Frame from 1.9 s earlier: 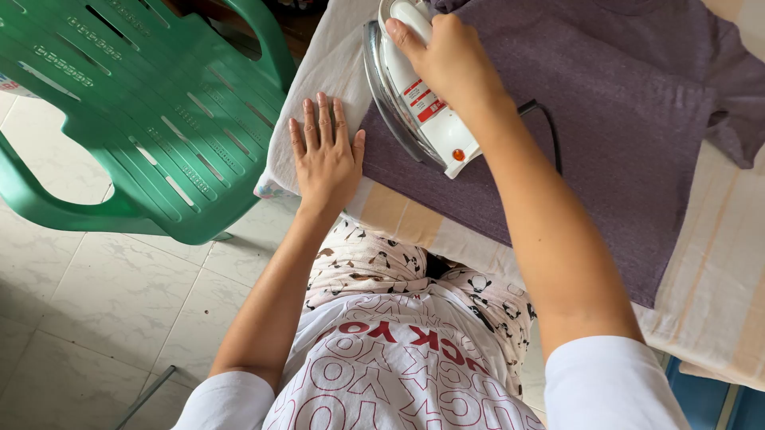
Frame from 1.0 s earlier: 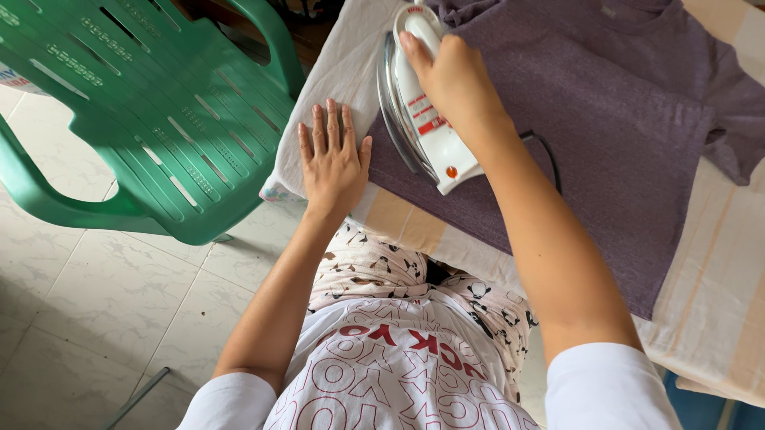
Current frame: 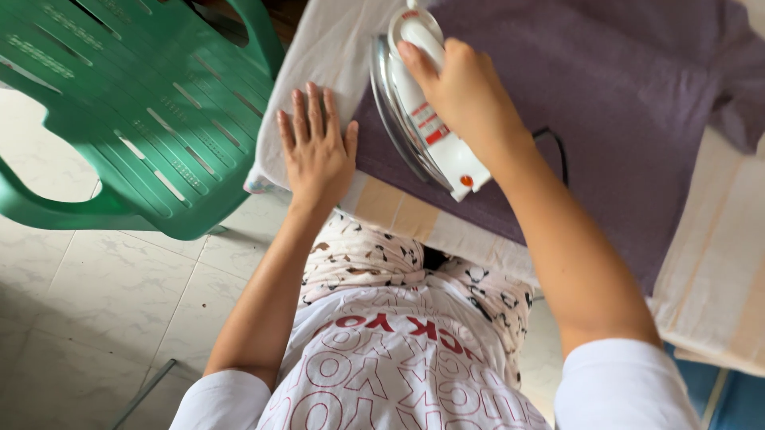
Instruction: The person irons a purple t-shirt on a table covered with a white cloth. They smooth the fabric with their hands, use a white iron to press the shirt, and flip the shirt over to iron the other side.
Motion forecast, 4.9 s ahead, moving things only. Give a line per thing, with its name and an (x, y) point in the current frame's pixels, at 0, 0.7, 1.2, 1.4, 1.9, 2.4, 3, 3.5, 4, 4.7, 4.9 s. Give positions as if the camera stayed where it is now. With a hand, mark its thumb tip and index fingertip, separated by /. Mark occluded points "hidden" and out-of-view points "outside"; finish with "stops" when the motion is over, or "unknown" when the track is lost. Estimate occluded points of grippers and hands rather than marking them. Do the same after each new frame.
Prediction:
white clothes iron: (428, 110) (530, 206) (574, 218) (563, 179) (567, 135) (642, 247) (665, 192) (695, 277) (717, 244) (727, 298) (726, 303)
left hand: (354, 124)/(324, 89) (351, 120)/(324, 85) (441, 126)/(440, 86) (467, 139)/(456, 99) (469, 141)/(458, 99) (478, 142)/(465, 101) (544, 181)/(538, 137) (545, 184)/(538, 139) (582, 221)/(579, 173) stops
right hand: (399, 45)/(435, 73) (523, 162)/(545, 182) (589, 164)/(595, 201) (576, 124)/(582, 159) (581, 65)/(588, 80) (674, 200)/(666, 246) (703, 133)/(694, 178) (744, 234)/(726, 277) (764, 195)/(748, 235) outside/(750, 297) outside/(753, 305)

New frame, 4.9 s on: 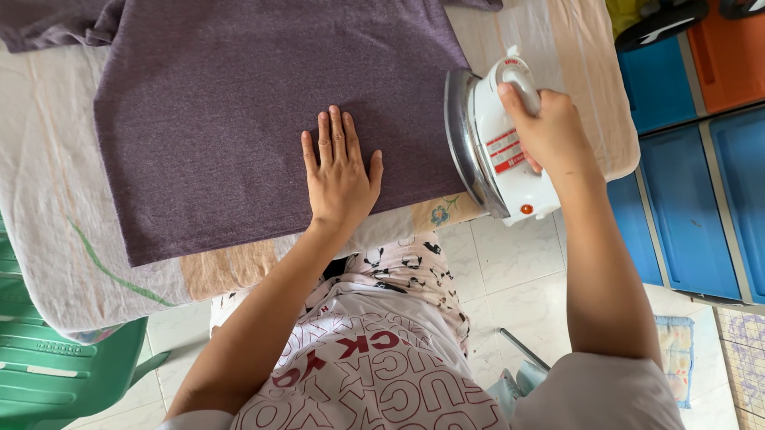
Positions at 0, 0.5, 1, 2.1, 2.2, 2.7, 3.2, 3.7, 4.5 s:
white clothes iron: (502, 141) (475, 101) (505, 144) (395, 179) (394, 179) (449, 169) (415, 180) (339, 198) (417, 182)
left hand: (377, 154)/(344, 116) (376, 155)/(343, 116) (373, 154)/(343, 116) (281, 150)/(271, 114) (280, 150)/(271, 114) (276, 155)/(264, 120) (205, 158)/(189, 124) (200, 158)/(182, 123) (197, 161)/(180, 128)
right hand: (499, 89)/(520, 128) (464, 39)/(494, 74) (501, 107)/(517, 131) (378, 187)/(417, 169) (378, 186)/(416, 169) (453, 174)/(475, 154) (417, 185)/(444, 168) (318, 212)/(352, 188) (416, 187)/(441, 171)

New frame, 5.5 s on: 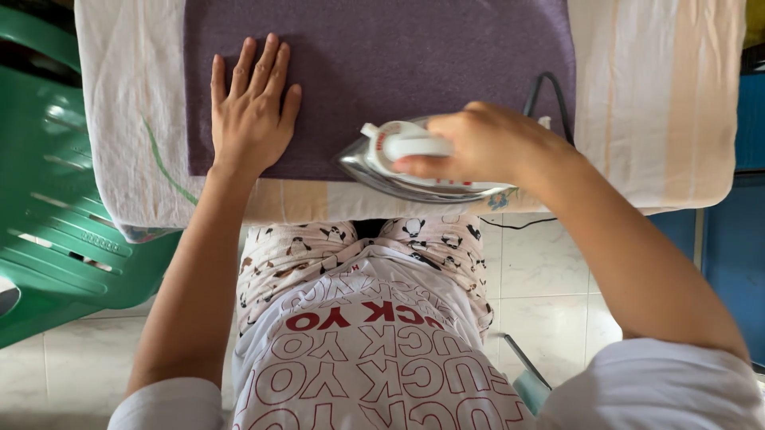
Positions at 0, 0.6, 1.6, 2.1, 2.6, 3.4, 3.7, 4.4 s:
white clothes iron: (428, 164) (500, 147) (512, 125) outside outside outside outside outside
purple t-shirt: (377, 57) (377, 57) (377, 57) (377, 57) (377, 57) (415, 6) outside outside
left hand: (296, 85)/(283, 44) (294, 86)/(280, 46) (312, 90)/(301, 54) (461, 154)/(467, 127) (468, 168)/(471, 125) (460, 161)/(468, 149) (477, 136)/(477, 132) (489, 34)/(460, 1)
right hand: (404, 176)/(425, 159) (500, 123)/(523, 130) (492, 79)/(517, 111) outside outside outside (673, 128)/(643, 132) (470, 72)/(469, 53)

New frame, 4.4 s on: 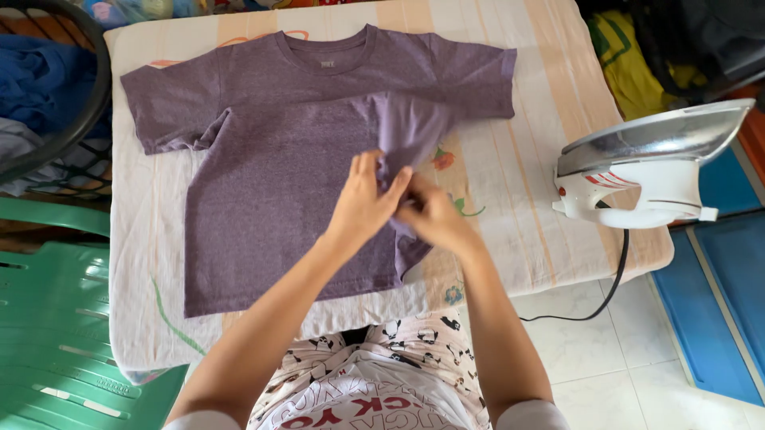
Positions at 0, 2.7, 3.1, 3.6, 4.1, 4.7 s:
purple t-shirt: (311, 167) (364, 145) (340, 191) (345, 187) (345, 188) (325, 187)
left hand: (402, 180)/(379, 160) (118, 43)/(112, 43) (187, 98)/(182, 101) (193, 117)/(159, 93) (157, 92)/(121, 75) (191, 270)/(152, 282)
right hand: (393, 209)/(392, 194) outside outside/(431, 14) (442, 27)/(463, 27) (464, 27)/(479, 27) (494, 251)/(510, 263)

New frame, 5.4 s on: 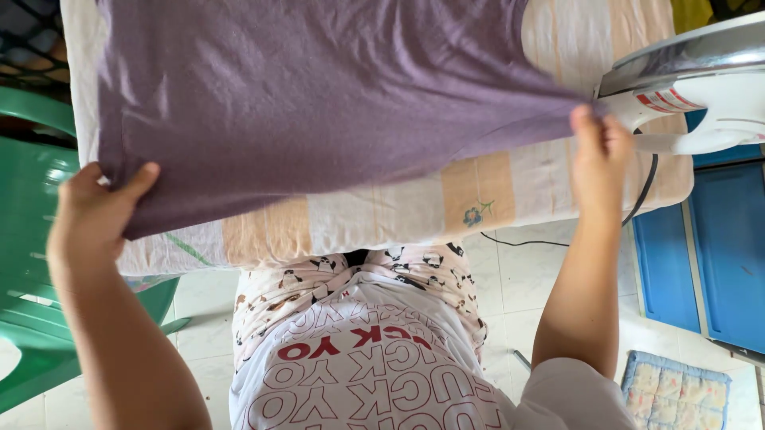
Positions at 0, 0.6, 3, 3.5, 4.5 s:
purple t-shirt: (329, 84) (323, 108) outside (333, 40) (343, 53)
left hand: (150, 164)/(131, 168) (123, 192)/(111, 197) unknown
right hand: (571, 111)/(571, 130) (539, 172)/(548, 180) outside (560, 111)/(565, 132) (553, 147)/(552, 159)

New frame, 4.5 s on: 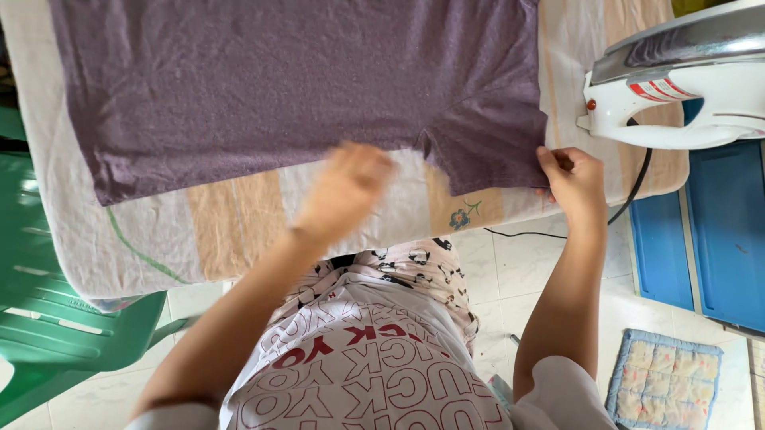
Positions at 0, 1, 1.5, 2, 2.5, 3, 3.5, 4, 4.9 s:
white clothes iron: (677, 86) (677, 86) (677, 86) (677, 86) (677, 86) (677, 42) (555, 30) (516, 27) (539, 112)
purple t-shirt: (311, 66) (307, 53) (301, 29) (289, 22) (289, 22) (289, 22) (289, 22) (280, 32) (289, 49)
left hand: (361, 176)/(373, 155) (427, 203)/(438, 194) (392, 41)/(379, 3) (393, 49)/(376, 4) (401, 48)/(382, 4) (398, 53)/(385, 11) (408, 68)/(402, 39) (446, 191)/(451, 189) (410, 183)/(429, 168)
right hand: (541, 149)/(541, 161) (534, 152)/(541, 147) outside (446, 11)/outside (530, 87)/(530, 80) (672, 72)/(666, 73) outside/(585, 12) outside (539, 60)/(562, 100)

